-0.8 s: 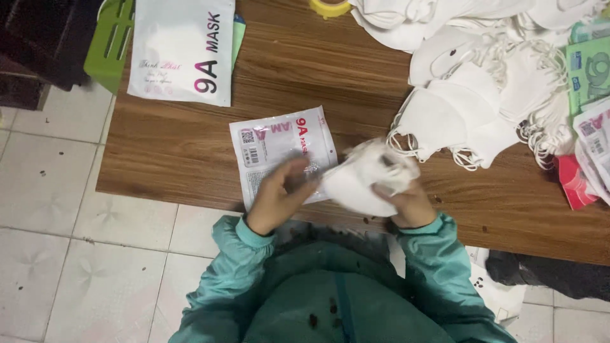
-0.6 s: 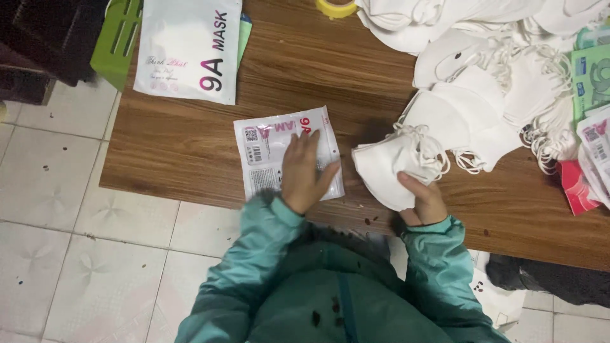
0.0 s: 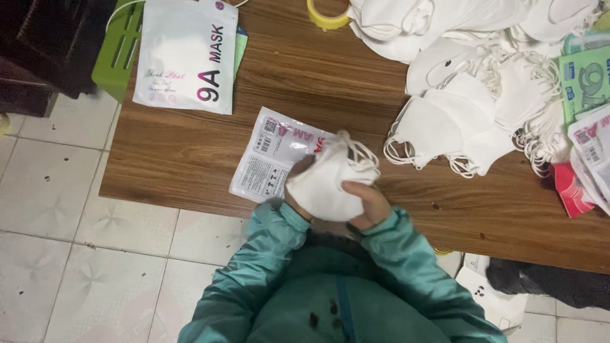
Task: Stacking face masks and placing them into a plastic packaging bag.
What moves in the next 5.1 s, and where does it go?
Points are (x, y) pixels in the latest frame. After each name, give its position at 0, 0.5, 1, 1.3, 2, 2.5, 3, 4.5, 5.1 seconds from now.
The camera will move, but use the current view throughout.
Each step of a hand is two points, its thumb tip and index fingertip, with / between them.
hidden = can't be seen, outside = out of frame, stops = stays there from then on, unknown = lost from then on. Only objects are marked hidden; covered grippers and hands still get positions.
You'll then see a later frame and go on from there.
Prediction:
small 9A mask plastic bag with red lettering: (281, 162) (280, 169) (284, 173) (273, 169) (326, 193) (283, 68) (284, 57) stops
stack of white face masks: (332, 181) (332, 165) (327, 171) (336, 182) (326, 187) (273, 68) (270, 59) stops
white folded face mask: (424, 129) (424, 129) (424, 129) (424, 129) (424, 129) (424, 129) (424, 129) (433, 149) (363, 185)
left hand: (324, 176)/(329, 165) (298, 161)/(298, 153) (306, 170)/(305, 158) (314, 173)/(315, 153) (304, 200)/(301, 170) (276, 92)/(272, 92) (335, 159)/(329, 144) (347, 245)/(361, 239) (346, 172)/(350, 156)
right hand: (338, 187)/(335, 163) (332, 171)/(334, 150) (334, 175)/(327, 164) (324, 185)/(322, 165) (338, 163)/(338, 146) (395, 160)/(399, 145) (420, 142)/(447, 114) (451, 156)/(457, 155) (373, 173)/(376, 163)

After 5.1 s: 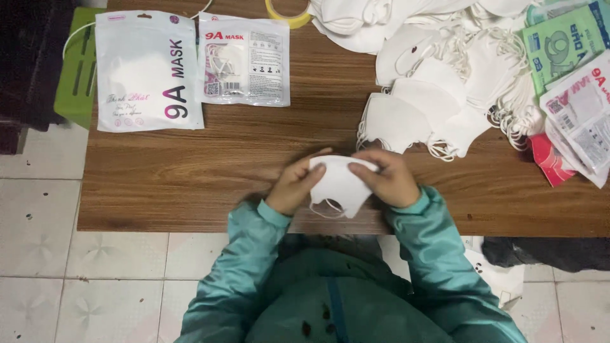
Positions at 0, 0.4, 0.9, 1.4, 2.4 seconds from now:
white folded face mask: (341, 181) (335, 170) (334, 169) (331, 168) (323, 174)
white folded face mask: (394, 120) (394, 120) (390, 122) (394, 121) (340, 169)
left hand: (324, 169)/(327, 152) (318, 157)/(325, 151) (311, 153)/(321, 149) stops
right hand: (351, 167)/(352, 156) (391, 125)/(405, 97) (397, 125)/(405, 107) (410, 113)/(414, 113) (346, 151)/(348, 147)

